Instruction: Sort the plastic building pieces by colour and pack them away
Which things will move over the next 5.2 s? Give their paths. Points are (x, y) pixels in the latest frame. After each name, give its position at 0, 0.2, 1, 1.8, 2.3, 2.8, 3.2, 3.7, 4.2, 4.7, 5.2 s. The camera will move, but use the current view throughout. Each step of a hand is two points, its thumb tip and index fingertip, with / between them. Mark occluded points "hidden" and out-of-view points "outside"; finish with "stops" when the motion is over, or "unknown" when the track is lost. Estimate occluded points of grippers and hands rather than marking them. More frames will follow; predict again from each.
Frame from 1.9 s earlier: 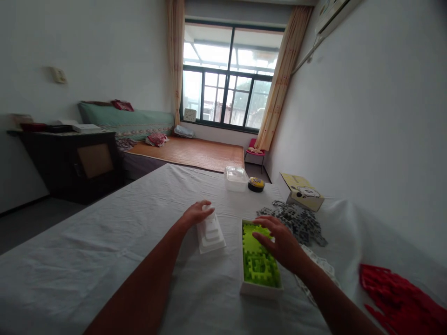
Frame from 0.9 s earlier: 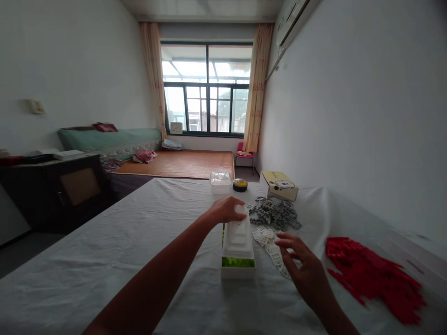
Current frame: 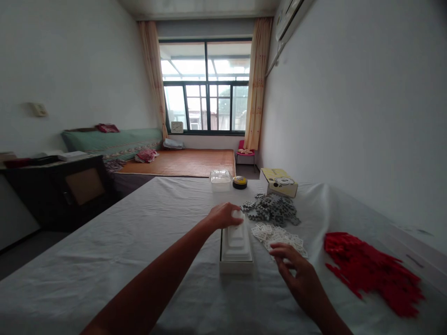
white stepped box lid: (236, 241) (236, 242) (246, 233) (352, 189) (354, 195) (356, 200) (357, 204) stops
white box of green pieces: (236, 263) (236, 263) (241, 246) (347, 198) (349, 203) (351, 209) (353, 213) stops
clear plastic container: (221, 184) (221, 184) (221, 184) (221, 184) (221, 184) (221, 184) (221, 184) (218, 186) (221, 228) (227, 235) (227, 235)
clear plastic lid: (221, 176) (221, 176) (221, 176) (221, 176) (221, 176) (221, 176) (221, 176) (218, 179) (222, 210) (212, 202) (179, 242)
left hand: (242, 222)/(240, 210) (241, 220)/(236, 205) (228, 238)/(228, 226) (236, 225)/(238, 221) (235, 225)/(238, 222) (237, 230)/(241, 225) (212, 216)/(217, 211) (210, 216)/(216, 209) (198, 207)/(203, 200) (190, 199)/(198, 199) (168, 194)/(173, 191)
right hand: (277, 259)/(270, 257) (266, 263)/(261, 249) (251, 267)/(266, 225) (356, 202)/(380, 186) unknown

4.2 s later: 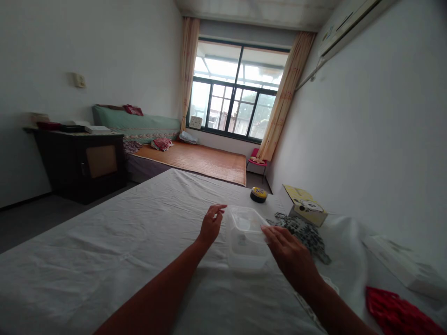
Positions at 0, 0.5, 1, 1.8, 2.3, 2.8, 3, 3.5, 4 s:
clear plastic container: (247, 247) (254, 258) stops
clear plastic lid: (247, 224) (242, 214) (197, 250) (202, 248) stops
bunch of red building pieces: (402, 315) (402, 315) (402, 315) (402, 315) (398, 310) (399, 300) (404, 299) (421, 292) (283, 242)
left hand: (221, 215)/(227, 208) (219, 205)/(225, 206) (195, 193)/(198, 190) (237, 241)/(241, 244) (240, 240)/(243, 241) (240, 241)/(242, 241) (240, 240)/(241, 241) (240, 239)/(243, 240) (244, 239)/(248, 237)
right hand: (272, 244)/(261, 230) (252, 234)/(241, 224) (186, 312)/(191, 309) outside (385, 315)/(386, 282) (393, 308)/(390, 282) (401, 306)/(393, 283) (416, 298)/(412, 285) (271, 251)/(275, 236)

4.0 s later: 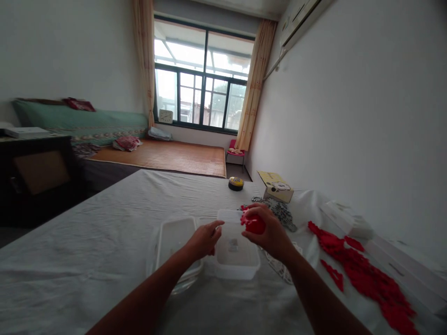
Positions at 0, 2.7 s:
bunch of red building pieces: (254, 223) (233, 245)

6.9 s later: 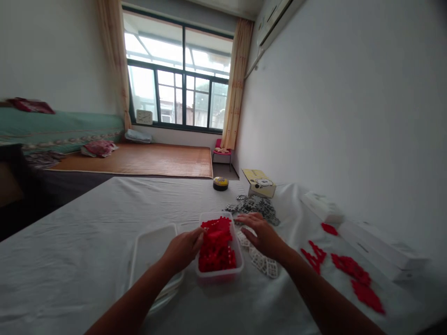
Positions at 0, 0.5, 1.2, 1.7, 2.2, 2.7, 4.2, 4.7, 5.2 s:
bunch of red building pieces: (356, 277) (356, 277) (352, 264) (338, 254) (340, 252) (310, 227) (219, 239) hidden hidden
left hand: (203, 235)/(207, 238) (203, 232)/(209, 231) (203, 232)/(208, 229) (203, 232)/(209, 230) (203, 232)/(209, 230) (205, 234)/(205, 242) (203, 231)/(210, 224) stops
right hand: (245, 227)/(237, 218) (322, 226)/(320, 229) (344, 275)/(345, 249) (328, 260)/(324, 242) (332, 254)/(332, 243) (302, 229)/(304, 222) (329, 258)/(328, 250) (318, 246)/(318, 241) (314, 251)/(314, 250)

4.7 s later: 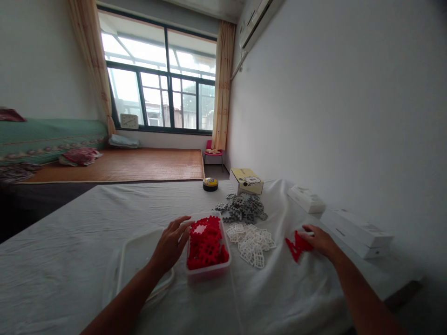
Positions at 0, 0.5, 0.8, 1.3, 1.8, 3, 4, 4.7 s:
clear plastic container: (207, 250) (207, 250) (207, 250) (207, 250) (207, 250) (207, 250) (207, 250) (207, 261)
clear plastic lid: (145, 262) (145, 262) (145, 262) (145, 262) (145, 262) (145, 262) (158, 211) (205, 244)
bunch of red building pieces: (299, 245) (299, 242) (294, 244) (255, 228) (204, 243) (205, 249) hidden hidden
left hand: (188, 231)/(195, 223) (190, 232)/(196, 225) (191, 233)/(199, 229) (193, 237)/(203, 237) (185, 231)/(196, 230) (171, 234)/(176, 235) (130, 233)/(134, 228) (169, 273)/(182, 297)
right hand: (300, 236)/(301, 231) (295, 240)/(296, 239) (290, 255)/(292, 249) (245, 234)/(247, 227) (208, 245)/(203, 229) (215, 226)/(213, 222) (233, 227)/(229, 224) (225, 246)/(225, 234)

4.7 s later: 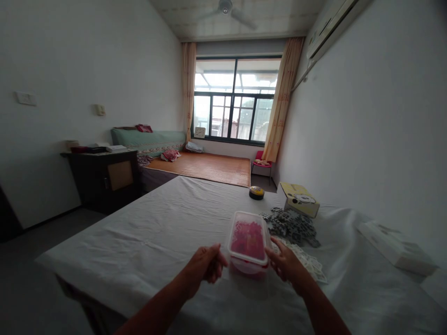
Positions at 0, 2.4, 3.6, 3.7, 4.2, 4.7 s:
clear plastic container: (248, 253) (407, 310) hidden hidden (357, 255) (357, 255)
clear plastic lid: (248, 238) (418, 298) hidden hidden (359, 248) (359, 248)
yellow cartoon cardboard box: (299, 201) (299, 201) (296, 187) (293, 184) (236, 223) (239, 225)
left hand: (222, 243)/(227, 266) (250, 221)/(249, 220) (242, 223)/(244, 222) (240, 220)/(243, 220) (217, 204)/(218, 202) (217, 209)/(216, 202)
right hand: (266, 246)/(267, 238) (413, 284)/(407, 269) (302, 195)/(309, 186) (298, 193)/(304, 182) (253, 246)/(249, 219) (268, 208)/(273, 195)

